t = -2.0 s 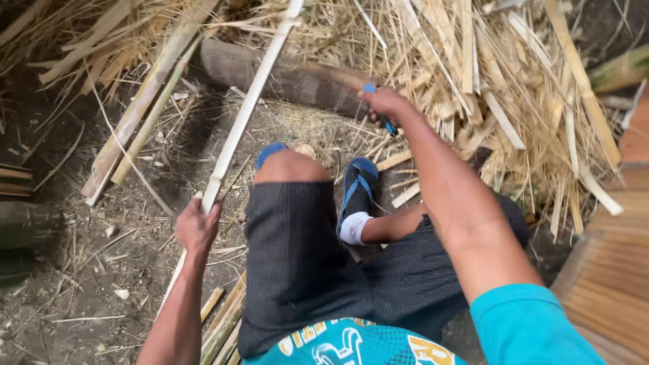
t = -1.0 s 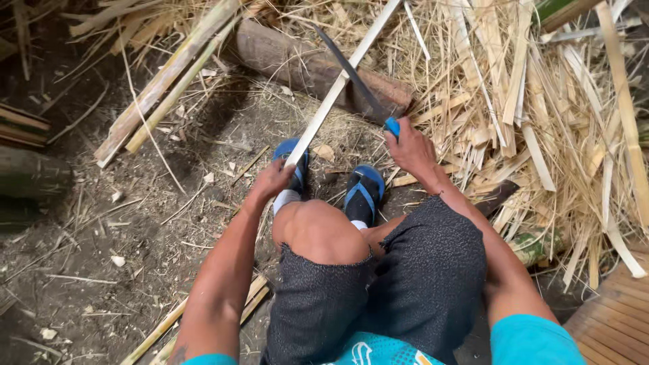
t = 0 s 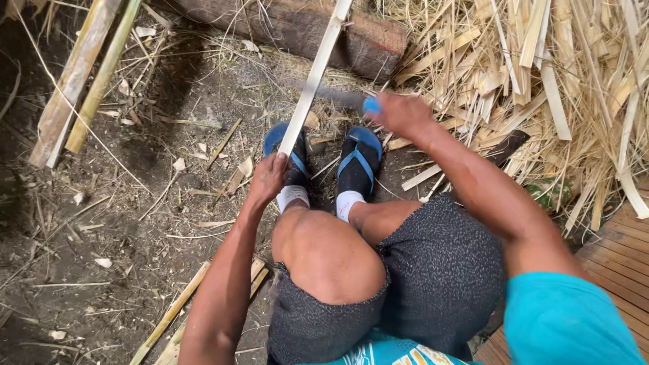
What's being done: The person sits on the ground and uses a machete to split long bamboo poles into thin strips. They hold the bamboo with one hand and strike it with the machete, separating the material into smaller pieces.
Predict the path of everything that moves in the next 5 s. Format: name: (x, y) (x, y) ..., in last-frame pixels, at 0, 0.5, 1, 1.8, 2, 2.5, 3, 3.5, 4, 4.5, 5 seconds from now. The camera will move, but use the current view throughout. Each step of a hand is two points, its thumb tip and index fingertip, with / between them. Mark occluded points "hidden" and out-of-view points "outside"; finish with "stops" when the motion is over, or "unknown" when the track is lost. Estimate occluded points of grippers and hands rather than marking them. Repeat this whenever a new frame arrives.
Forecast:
machete with blue handle: (340, 96) (336, 28) (324, 58) (332, 48) (338, 58) (350, 14) (346, 60) (364, 22) (300, 84) (316, 86) (350, 57)
long pale bamboo strip: (310, 89) (308, 61) (312, 67) (313, 45) (316, 54) (314, 70) (311, 73) (301, 90) (300, 55) (314, 60) (311, 87)
left hand: (284, 152)/(288, 168) (272, 153)/(278, 169) (261, 171)/(265, 186) (302, 105)/(282, 101) (292, 125)/(276, 126) (279, 162)/(261, 161) (268, 171)/(253, 170) (244, 206)/(228, 208) (240, 176)/(228, 171) (285, 130)/(267, 122) (258, 191)/(242, 180)
right hand: (371, 105)/(388, 102) (379, 74)/(397, 74) (356, 97)/(373, 96) (367, 87)/(384, 90) (369, 88)/(387, 88) (387, 64)/(404, 67) (368, 94)/(383, 93) (398, 64)/(413, 39) (343, 132)/(348, 104) (351, 138)/(366, 128) (380, 110)/(395, 110)

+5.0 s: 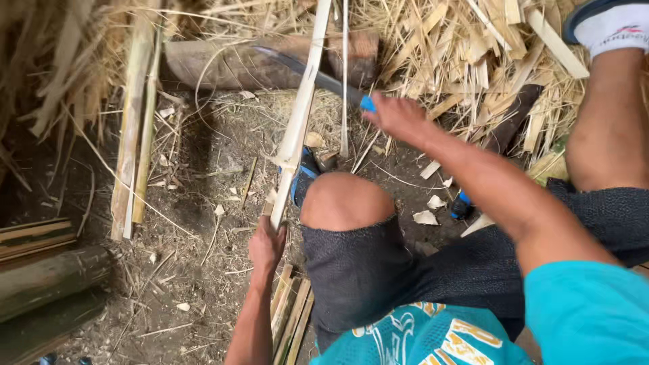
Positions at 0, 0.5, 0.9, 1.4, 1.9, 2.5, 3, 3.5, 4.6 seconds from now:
machete with blue handle: (322, 80) (310, 123) (304, 173) (295, 160) (318, 64) (349, 37) (348, 58) (300, 149) (330, 63)
long pale bamboo strip: (301, 117) (298, 113) (300, 122) (289, 126) (280, 162) (282, 157) (306, 89) (302, 114) (284, 142)
left hand: (286, 222)/(270, 217) (278, 214)/(280, 217) (284, 229)/(276, 225) (271, 224)/(264, 223) (261, 259)/(249, 253) (264, 296)/(247, 286) (294, 150)/(285, 147) (287, 192)/(280, 191) (270, 264)/(261, 260)
right hand: (366, 114)/(381, 108) (354, 135)/(370, 123) (353, 166)/(360, 148) (342, 138)/(357, 131) (366, 85)/(381, 74) (397, 67)/(411, 71) (373, 95)/(389, 103) (352, 147)/(364, 130) (380, 92)/(397, 89)

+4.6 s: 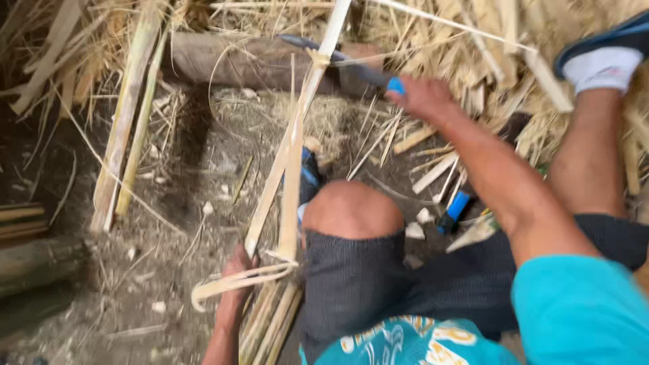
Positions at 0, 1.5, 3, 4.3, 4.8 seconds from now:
machete with blue handle: (348, 64) hidden (381, 102) (432, 26) (384, 66)
long pale bamboo strip: (291, 137) (311, 136) (290, 186) (299, 146) (298, 155)
left hand: (262, 259)/(253, 254) (271, 249)/(259, 237) (104, 43)/(98, 38) (281, 196)/(278, 195) (266, 246)/(261, 248)

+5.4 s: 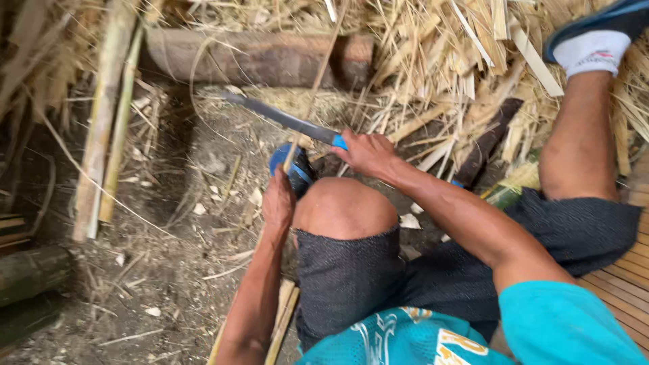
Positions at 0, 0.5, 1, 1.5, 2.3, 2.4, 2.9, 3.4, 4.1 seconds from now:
machete with blue handle: (292, 122) (297, 146) (360, 73) (286, 148) (340, 42) (337, 46) (359, 49) (300, 167) (351, 68)
long pale bamboo strip: (298, 137) (288, 147) (280, 153) (299, 127) (296, 129) (295, 126) (298, 132) (297, 132) (290, 159)
left hand: (286, 181)/(281, 166) (262, 222)/(260, 213) (235, 281)/(230, 271) (285, 178)/(285, 176) (277, 181)/(271, 176) (285, 164)/(278, 157) (271, 215)/(275, 224) (269, 220)/(269, 222) (270, 226)/(266, 227)
right hand: (333, 152)/(349, 144) (355, 132)/(371, 131) (399, 95)/(414, 97) (337, 159)/(353, 146) (363, 79)/(378, 84) (356, 80)/(370, 88) (395, 66)/(405, 74) (350, 142)/(361, 140) (379, 92)/(389, 89)

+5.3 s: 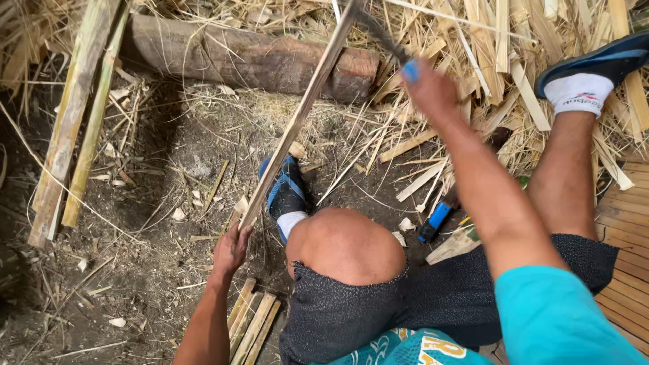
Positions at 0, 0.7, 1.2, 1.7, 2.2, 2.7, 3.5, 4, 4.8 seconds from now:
machete with blue handle: (383, 39) (334, 86) (347, 70) (474, 24) (317, 108) (432, 19) (400, 33) (371, 36) (333, 44)
long pale bamboo strip: (292, 132) (297, 134) (301, 122) (285, 130) (293, 120) (284, 127) (289, 151) (280, 149) (233, 208)
left hand: (250, 227)/(247, 228) (281, 185)/(269, 170) (284, 172)/(276, 164) (237, 238)/(232, 220) (272, 189)/(272, 188) (242, 229)/(239, 217) (246, 250)/(241, 239) (240, 236)/(239, 231) (257, 175)/(265, 170)
right hand: (399, 88)/(403, 85) (368, 132)/(382, 127) (371, 121)/(388, 118) (463, 52)/(461, 67) (351, 136)/(367, 132) (431, 50)/(437, 65) (414, 79)/(427, 88) (405, 89)/(422, 94) (373, 98)/(388, 86)

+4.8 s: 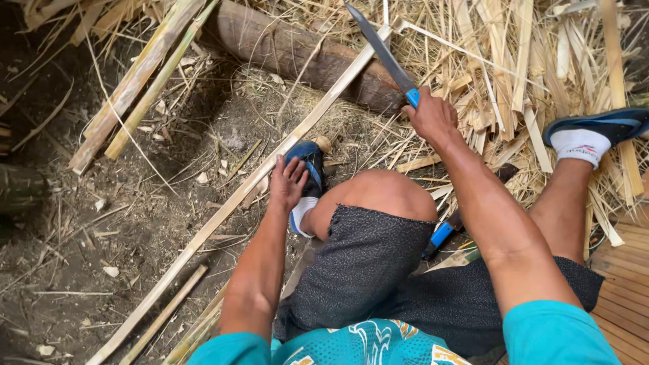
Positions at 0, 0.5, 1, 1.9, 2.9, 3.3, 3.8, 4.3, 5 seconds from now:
machete with blue handle: (383, 55) (391, 54) (325, 136) (412, 146) (302, 156) (310, 158) (382, 84) (352, 96) (312, 177)
long pale bamboo strip: (248, 185) (218, 202) (226, 85) (359, 87) (331, 119) (329, 128) (316, 136) (309, 154) (311, 154)
left hand: (279, 159)/(287, 158) (278, 166)/(276, 154) (229, 113)/(249, 84) (316, 156)/(306, 163) (293, 190)/(290, 193) (275, 216)/(271, 231) (263, 219)/(258, 217) (286, 197)/(277, 201) (259, 238)/(253, 239)
right hand: (406, 110)/(422, 103) (408, 120)/(422, 109) (378, 187)/(382, 184) (400, 166)/(405, 173) (363, 165)/(376, 154) (368, 166)/(381, 159) (403, 123)/(412, 126) (378, 139)/(396, 129) (378, 170)/(386, 162)

